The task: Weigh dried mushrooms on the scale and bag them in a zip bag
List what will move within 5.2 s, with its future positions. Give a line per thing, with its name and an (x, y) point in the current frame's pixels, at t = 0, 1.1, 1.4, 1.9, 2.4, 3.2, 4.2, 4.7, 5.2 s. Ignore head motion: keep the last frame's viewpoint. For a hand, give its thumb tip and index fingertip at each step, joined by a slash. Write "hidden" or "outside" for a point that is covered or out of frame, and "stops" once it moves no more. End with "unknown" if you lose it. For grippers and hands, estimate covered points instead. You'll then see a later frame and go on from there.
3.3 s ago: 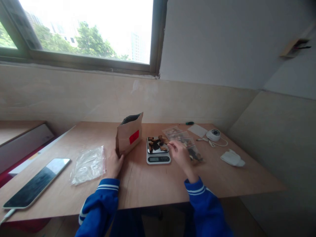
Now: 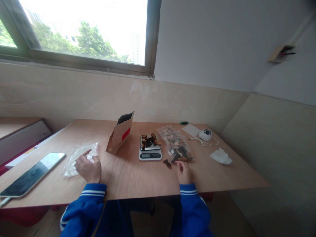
clear zip bag: (79, 158) (141, 164) (138, 165) (135, 154) (126, 160) (146, 140) (135, 156) stops
bunch of dried mushrooms: (150, 141) (150, 141) (150, 141) (150, 141) (150, 141) (150, 141) (143, 140) (147, 141) (149, 140)
left hand: (95, 156)/(90, 151) (134, 193)/(139, 179) (134, 194)/(136, 179) (137, 172)/(137, 160) (132, 170)/(133, 161) (133, 148)/(134, 144) (125, 155)/(126, 156) stops
right hand: (178, 163)/(176, 162) (143, 183)/(142, 176) (140, 184)/(140, 181) (142, 167)/(138, 167) (134, 164)/(133, 165) (158, 139)/(158, 143) (141, 141)/(137, 137) (143, 145)/(145, 140) (150, 143)/(149, 140)

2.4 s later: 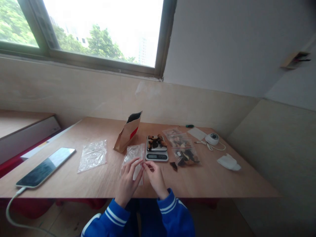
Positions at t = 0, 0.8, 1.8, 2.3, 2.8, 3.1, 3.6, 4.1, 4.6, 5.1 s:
clear zip bag: (134, 159) (155, 141) (142, 156) (140, 156) (140, 156) (140, 156) (141, 159) (141, 156) (141, 156) (140, 161)
bunch of dried mushrooms: (157, 142) (157, 142) (152, 140) (153, 142) (156, 141) (156, 142) (146, 146) (154, 140) (150, 138) (137, 150)
left hand: (141, 170)/(141, 160) (142, 148)/(143, 143) (134, 154)/(135, 155) (132, 153)/(132, 154) (133, 152)/(133, 154) (133, 153)/(133, 154) (134, 153)/(135, 153) (132, 152)/(133, 153) stops
right hand: (143, 163)/(141, 165) (167, 140)/(167, 144) (151, 141)/(146, 137) (150, 145)/(151, 140) (157, 143)/(156, 141) (156, 145)/(154, 141) (144, 138)/(142, 133) (152, 143)/(152, 136) (144, 139)/(143, 136) (135, 138)/(133, 142)

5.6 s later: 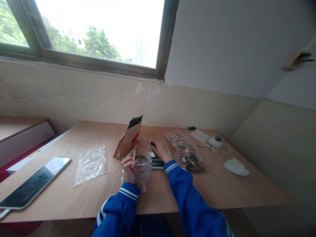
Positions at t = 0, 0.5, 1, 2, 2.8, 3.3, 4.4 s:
clear zip bag: (143, 165) (142, 165) (143, 167) (157, 172) stops
bunch of dried mushrooms: (142, 165) (142, 166) (143, 168) (157, 173) stops
left hand: (134, 164)/(132, 163) (134, 163)/(133, 163) (136, 166)/(134, 165) (146, 158)/(146, 159) (146, 158)/(145, 158) (147, 158)/(146, 158) (149, 159)/(148, 159)
right hand: (154, 146)/(151, 143) (152, 143)/(148, 140) (146, 162)/(154, 152) (172, 163)/(166, 161) (178, 163)/(172, 162) (176, 164)/(171, 162) (171, 163)/(167, 162)

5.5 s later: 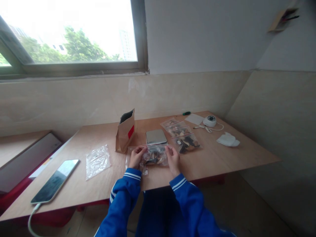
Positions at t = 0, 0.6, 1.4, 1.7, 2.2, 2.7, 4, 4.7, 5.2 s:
clear zip bag: (156, 155) (149, 156) (148, 154) (148, 154) (146, 154) (146, 154) (149, 155) (152, 154) (150, 157)
bunch of dried mushrooms: (155, 157) (150, 157) (150, 156) (149, 155) (147, 155) (146, 155) (149, 156) stops
left hand: (147, 148)/(147, 149) (145, 149)/(145, 148) (143, 148)/(144, 145) (144, 148)/(145, 145) (141, 147)/(143, 143) (142, 147)/(143, 144) (147, 149)/(146, 149) stops
right hand: (167, 148)/(167, 147) (147, 149)/(148, 147) (146, 148)/(147, 148) (148, 145)/(147, 148) (143, 147)/(144, 146) (145, 145)/(144, 147) (148, 148)/(149, 150) (153, 147)/(154, 150) (149, 150)/(150, 151)

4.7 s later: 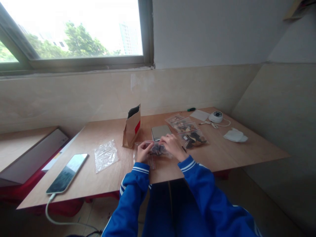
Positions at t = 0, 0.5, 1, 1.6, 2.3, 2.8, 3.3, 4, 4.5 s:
clear zip bag: (159, 149) (157, 151) (157, 151) (158, 151) (159, 151) (158, 151) (195, 139) (195, 132) (195, 132)
single dried mushroom piece: (184, 149) (184, 149) (184, 149) (184, 149) (184, 149) (184, 149) (184, 149) (184, 149) (179, 137)
bunch of dried mushrooms: (158, 150) (157, 152) (157, 152) (158, 152) (157, 152) (156, 153) (196, 141) (196, 134) (196, 134)
left hand: (153, 144)/(153, 143) (154, 145)/(154, 144) (155, 146)/(155, 146) (154, 145)/(153, 145) (153, 144)/(153, 145) (144, 139)/(150, 143) (145, 140)/(151, 146) (149, 142)/(153, 145) (133, 142)/(122, 137)
right hand: (160, 142)/(161, 144) (156, 145)/(157, 146) (158, 144)/(158, 146) (160, 144)/(162, 146) (165, 145)/(163, 147) (168, 144)/(164, 148) (208, 127)/(206, 127) (184, 140)/(186, 133) (179, 139)/(177, 138)

